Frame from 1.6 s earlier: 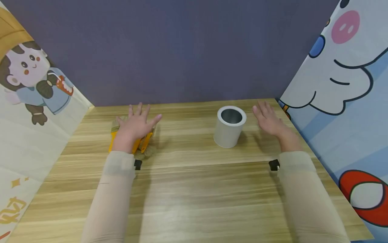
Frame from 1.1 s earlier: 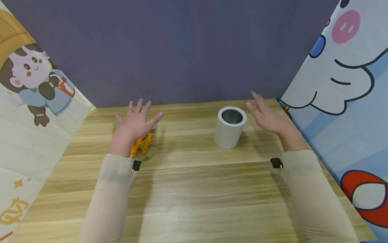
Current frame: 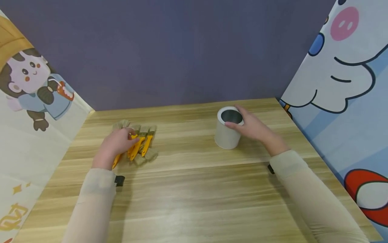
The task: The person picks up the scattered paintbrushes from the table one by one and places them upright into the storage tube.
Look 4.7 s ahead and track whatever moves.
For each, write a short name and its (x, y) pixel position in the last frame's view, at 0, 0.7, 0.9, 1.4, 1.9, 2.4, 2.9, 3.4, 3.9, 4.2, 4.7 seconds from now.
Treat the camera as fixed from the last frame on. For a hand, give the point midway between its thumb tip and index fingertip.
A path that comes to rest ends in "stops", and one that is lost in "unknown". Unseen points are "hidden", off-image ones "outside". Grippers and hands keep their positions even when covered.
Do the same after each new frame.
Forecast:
orange-handled paintbrush: (139, 143) (138, 144) (138, 144) (137, 144) (138, 144) (140, 127) (152, 116) (172, 103) (215, 86) (236, 96) (237, 112)
left hand: (138, 137) (143, 138) (143, 138) (143, 140) (143, 139) (144, 120) (152, 109) (175, 97) (218, 80) (240, 90) (241, 113)

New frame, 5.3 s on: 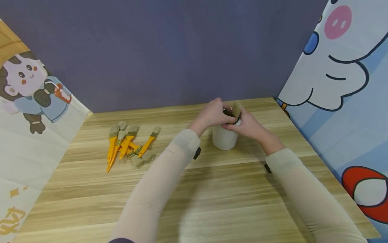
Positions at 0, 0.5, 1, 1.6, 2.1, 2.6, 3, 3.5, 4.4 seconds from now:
left hand: (238, 118) (236, 119) (217, 104) (157, 100) (136, 122) (132, 135) (138, 136) (139, 134) (139, 127)

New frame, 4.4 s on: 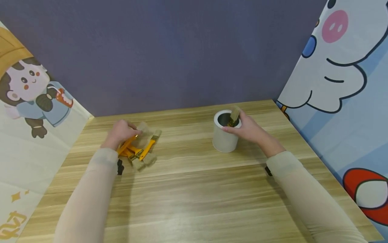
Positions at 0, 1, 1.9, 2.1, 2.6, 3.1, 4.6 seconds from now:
orange-handled paintbrush: (133, 138) (176, 93) (221, 93) (226, 100) (228, 112) (232, 113) (233, 116)
left hand: (140, 131) (177, 85) (226, 84) (231, 91) (232, 105) (236, 106) (236, 119)

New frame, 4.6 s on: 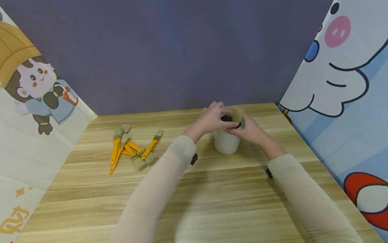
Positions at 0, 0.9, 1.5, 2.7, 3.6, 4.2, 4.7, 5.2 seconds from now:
wide orange-handled paintbrush: (116, 144) (116, 144) (116, 144) (106, 145) (109, 131) (136, 95) (160, 88) (193, 86)
left hand: (238, 121) (184, 104) (128, 119) (109, 140) (108, 121) (131, 84) (159, 77) (194, 74)

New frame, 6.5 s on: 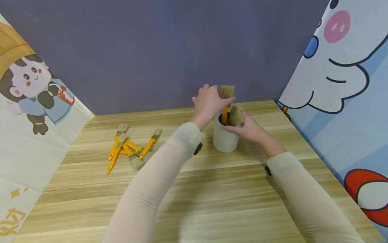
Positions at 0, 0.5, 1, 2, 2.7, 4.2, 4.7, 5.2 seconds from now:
wide orange-handled paintbrush: (226, 108) (226, 114) (226, 117) stops
narrow orange-handled paintbrush: (116, 153) (116, 153) (116, 153) (116, 153) hidden (116, 152) (115, 150) (120, 131)
left hand: (231, 99) (230, 106) (229, 109) (228, 105) (175, 94) (121, 144) (121, 141) (121, 121)

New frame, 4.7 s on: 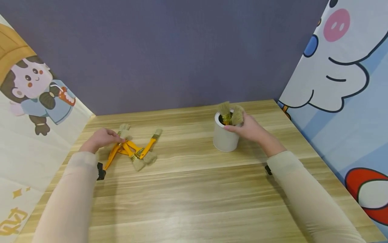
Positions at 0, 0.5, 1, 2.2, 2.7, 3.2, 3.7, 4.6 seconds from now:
narrow orange-handled paintbrush: (115, 150) (120, 131) (164, 92) (221, 114) (221, 115) (227, 115) stops
left hand: (121, 141) (121, 122) (163, 85) (225, 109) (223, 110) (231, 111) (227, 107) (165, 110)

